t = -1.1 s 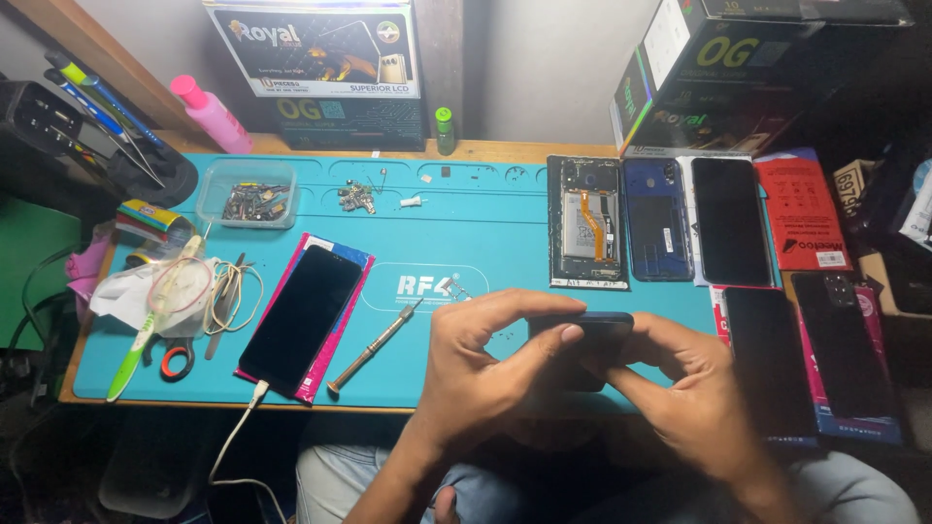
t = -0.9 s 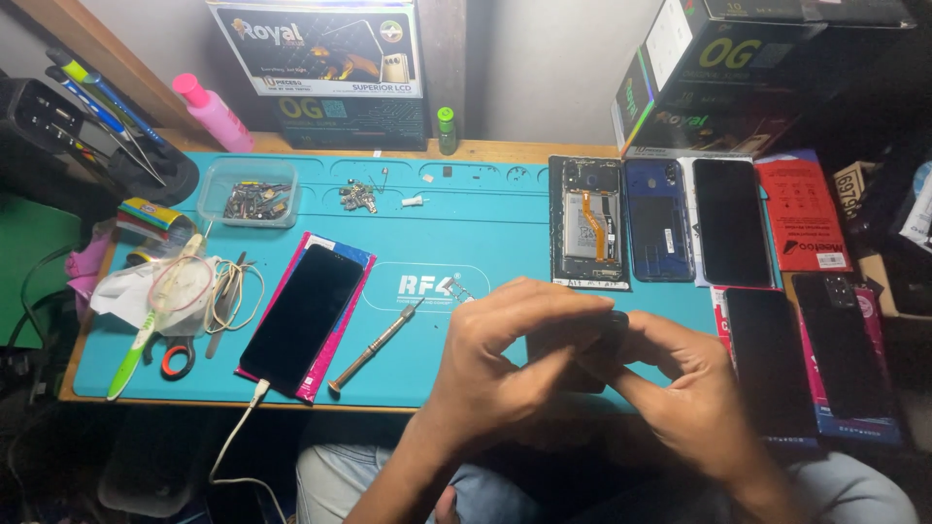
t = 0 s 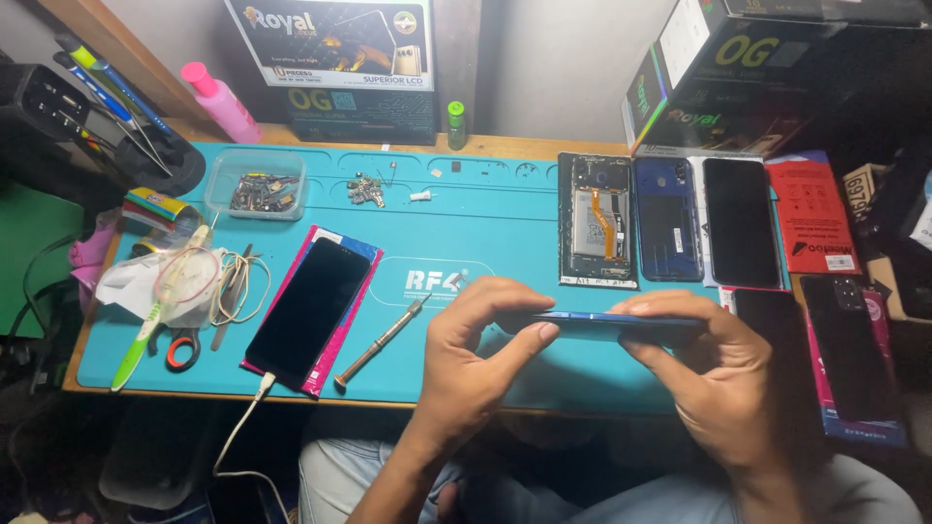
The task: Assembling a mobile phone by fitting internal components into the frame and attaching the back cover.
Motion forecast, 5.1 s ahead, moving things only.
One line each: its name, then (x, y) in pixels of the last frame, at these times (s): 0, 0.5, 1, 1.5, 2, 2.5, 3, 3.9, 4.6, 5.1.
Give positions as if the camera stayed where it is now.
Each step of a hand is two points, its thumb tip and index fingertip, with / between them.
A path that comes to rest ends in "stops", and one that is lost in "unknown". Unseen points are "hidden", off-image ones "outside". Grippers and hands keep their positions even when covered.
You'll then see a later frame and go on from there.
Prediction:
dark blue smartphone: (604, 323) (601, 327) (602, 325) (617, 318) (615, 331) (623, 332) (614, 335) (652, 357) (643, 347) (617, 353)
left hand: (552, 324)/(552, 303) (568, 328)/(571, 307) (581, 324)/(580, 296) (553, 311)/(555, 299) (599, 337)/(601, 304) (600, 327)/(601, 291) (610, 322)/(612, 307) (590, 364)/(596, 333) (571, 341)/(576, 312) (589, 343)/(584, 302)
right hand: (624, 342)/(632, 315) (619, 340)/(631, 320) (624, 338)/(645, 317) (648, 334)/(670, 312) (623, 349)/(637, 328) (630, 347)/(663, 308) (623, 345)/(644, 314) (679, 373)/(704, 348) (683, 359)/(707, 322) (622, 381)/(623, 354)

